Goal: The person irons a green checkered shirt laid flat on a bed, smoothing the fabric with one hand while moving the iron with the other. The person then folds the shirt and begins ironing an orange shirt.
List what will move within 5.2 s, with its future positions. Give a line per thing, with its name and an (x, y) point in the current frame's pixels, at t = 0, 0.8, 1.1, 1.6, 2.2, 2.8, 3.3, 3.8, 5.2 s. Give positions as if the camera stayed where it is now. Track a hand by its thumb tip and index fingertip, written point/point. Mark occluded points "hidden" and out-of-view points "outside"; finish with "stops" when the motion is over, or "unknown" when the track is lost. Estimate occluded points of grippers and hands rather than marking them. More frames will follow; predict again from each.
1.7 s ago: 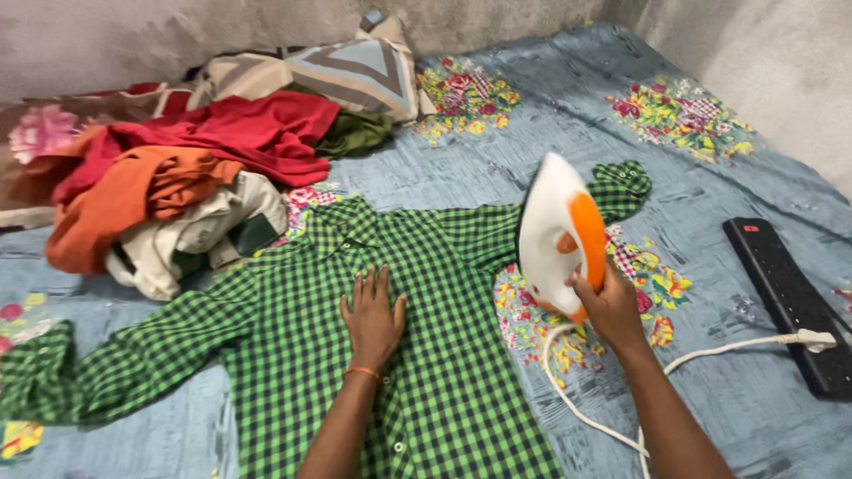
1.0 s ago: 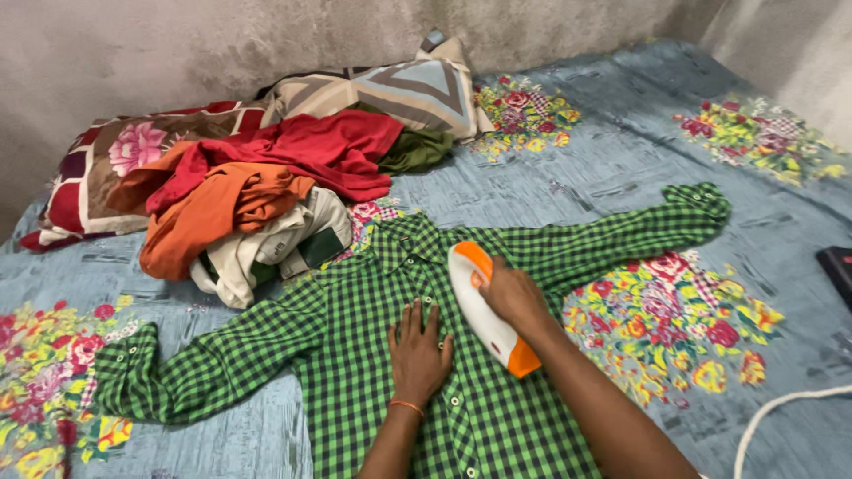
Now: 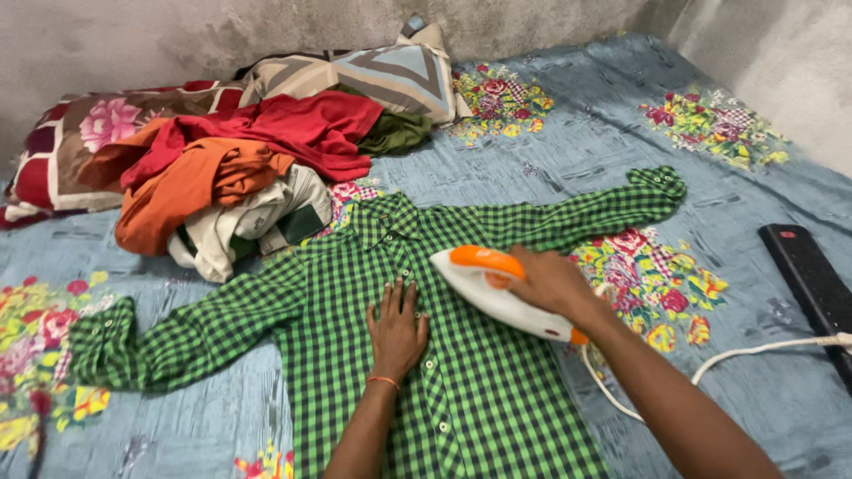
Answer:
white and orange iron: (503, 290) (536, 307) (529, 322) (515, 363) (527, 375) (556, 429) (567, 460) outside (568, 339)
left hand: (425, 314)/(411, 283) (468, 375)/(423, 320) (471, 385)/(423, 318) (475, 424)/(429, 342) (479, 445)/(436, 355) outside/(455, 393) outside/(462, 413) outside/(464, 446) (463, 332)/(454, 300)
right hand: (502, 280)/(515, 263) (538, 289)/(550, 272) (540, 313)/(539, 290) (520, 358)/(526, 334) (529, 372)/(545, 353) (565, 435)/(568, 410) (573, 468)/(580, 440) outside (552, 305)/(578, 288)

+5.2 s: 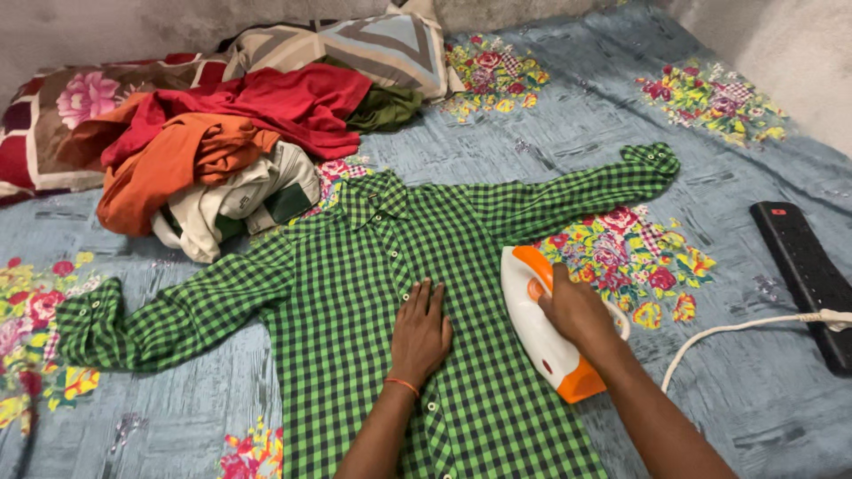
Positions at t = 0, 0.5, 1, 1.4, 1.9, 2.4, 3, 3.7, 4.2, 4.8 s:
white and orange iron: (549, 319) (481, 300) (446, 241) (471, 240) (527, 236) (392, 286) (368, 256) (354, 278) (341, 324) (355, 348)
left hand: (446, 316)/(437, 284) (432, 297)/(425, 267) (423, 255)/(411, 226) (425, 256)/(412, 228) (422, 254)/(409, 225) (325, 267)/(310, 242) (310, 263)/(284, 239) (294, 283)/(288, 261) (273, 304)/(259, 282) (298, 368)/(276, 376)
right hand: (532, 286)/(558, 269) (466, 267)/(483, 250) (436, 213)/(455, 203) (457, 211)/(476, 201) (513, 210)/(536, 193) (373, 255)/(395, 242) (353, 236)/(364, 213) (342, 260)/(352, 237) (333, 311)/(334, 281) (344, 331)/(345, 298)

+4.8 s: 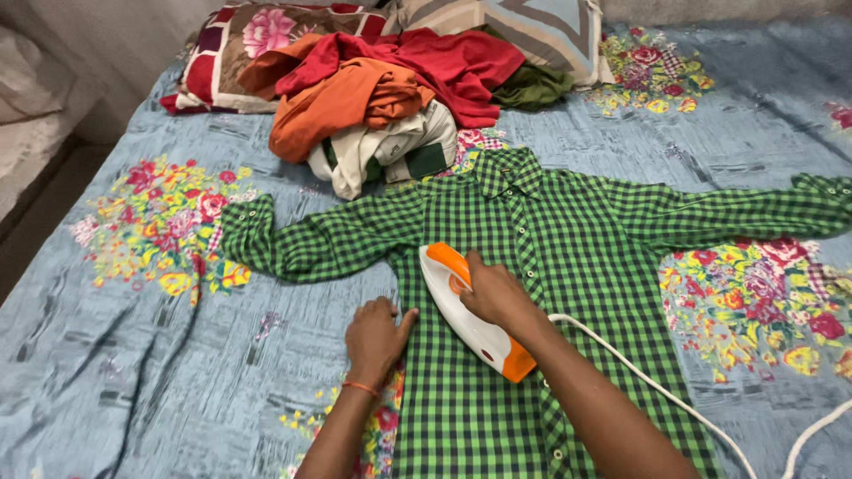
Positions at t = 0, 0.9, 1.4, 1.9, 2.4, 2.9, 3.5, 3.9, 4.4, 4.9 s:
white and orange iron: (473, 310) (450, 446) (489, 447) (493, 455) (489, 474) (482, 293) (476, 229) (463, 253) (447, 236) (435, 259)
left hand: (413, 313)/(390, 316) (434, 303)/(437, 291) (424, 316)/(429, 291) (421, 315)/(423, 288) (417, 316)/(412, 280) (423, 277)/(419, 253) (437, 231)/(415, 201) (413, 236)/(399, 207) (391, 240)/(384, 217) (377, 235)/(371, 212)
right hand: (467, 292)/(472, 261) (452, 453)/(445, 406) (510, 457)/(486, 409) (517, 471)/(474, 432) outside/(480, 448) (470, 265)/(488, 250) (471, 199)/(493, 189) (458, 235)/(461, 211) (442, 216)/(447, 194) (429, 243)/(432, 218)

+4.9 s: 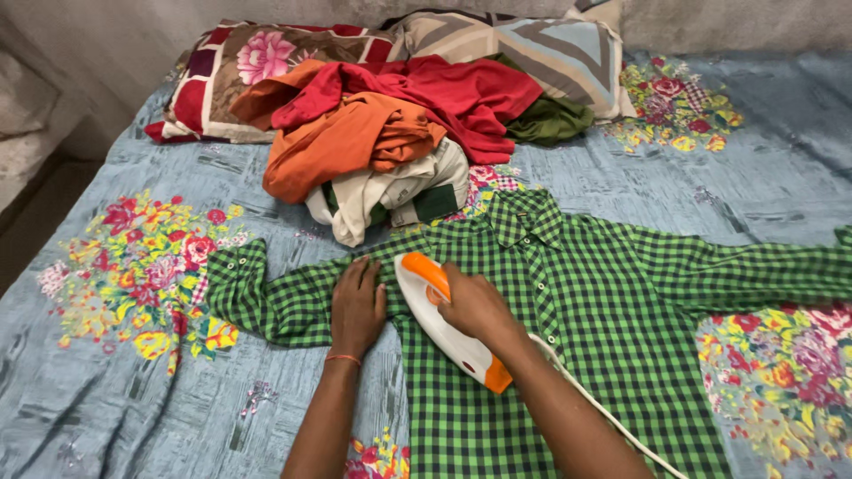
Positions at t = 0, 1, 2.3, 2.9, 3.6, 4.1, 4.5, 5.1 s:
white and orange iron: (449, 319) (441, 298) (345, 323) (323, 313) (297, 334) (392, 297) (433, 286) (479, 309)
left hand: (383, 285)/(377, 259) (118, 335)/(124, 326) (225, 346)/(191, 325) (190, 367)/(138, 349) (188, 362)/(130, 344) (189, 365)/(131, 345) (193, 364)/(136, 345) (200, 345)/(150, 320)
right hand: (443, 301)/(446, 270) (433, 274)/(444, 245) (328, 302)/(340, 275) (301, 301)/(307, 269) (288, 316)/(284, 289) (384, 278)/(382, 243) (424, 264)/(430, 228) (473, 285)/(485, 259)

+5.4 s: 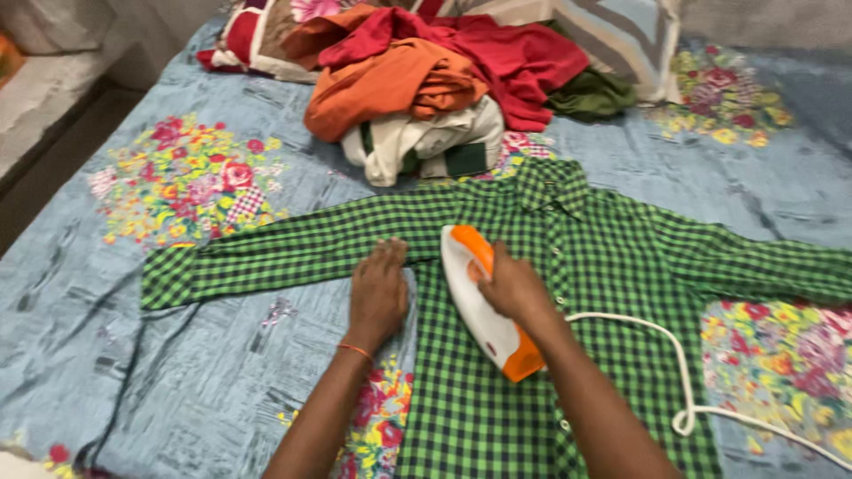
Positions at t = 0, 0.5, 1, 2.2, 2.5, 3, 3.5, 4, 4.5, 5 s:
white and orange iron: (489, 301) (567, 309) (611, 267) outside outside outside outside outside stops
left hand: (399, 281)/(400, 245) (441, 296)/(443, 263) (561, 262)/(551, 227) (792, 469)/(804, 425) outside (757, 409)/(762, 399) (736, 361)/(747, 343) (697, 261)/(703, 244) (703, 266)/(703, 235) (704, 273)/(695, 236)
right hand: (480, 277)/(499, 250) (558, 280)/(568, 258) (606, 237)/(626, 231) outside outside outside (839, 466)/outside outside outside outside

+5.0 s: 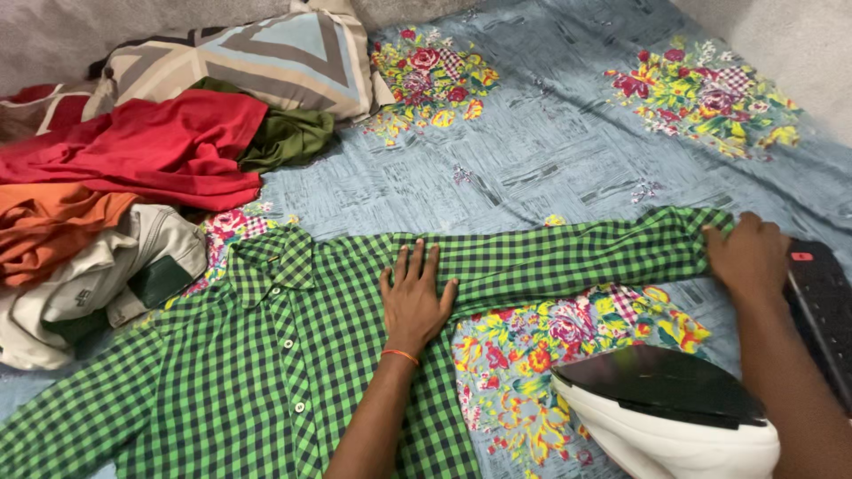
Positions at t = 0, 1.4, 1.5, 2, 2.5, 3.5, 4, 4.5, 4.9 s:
white and orange iron: (666, 415) (666, 415) (666, 415) (666, 415) (666, 415) (525, 328) (465, 301) (560, 284) (646, 288)
left hand: (454, 282)/(433, 246) (430, 236)/(422, 234) (424, 222)/(416, 221) (459, 253)/(452, 240) (479, 278)/(460, 244) (507, 362)/(503, 341) (434, 298)/(425, 261) (463, 305)/(448, 268) (462, 305)/(447, 268)
right hand: (704, 230)/(745, 226) (716, 209)/(750, 217) (710, 214)/(746, 217) (642, 243)/(659, 217) (643, 267)/(657, 227) (531, 337)/(550, 306) (455, 267)/(483, 257) (551, 251)/(584, 241) (647, 252)/(685, 241)

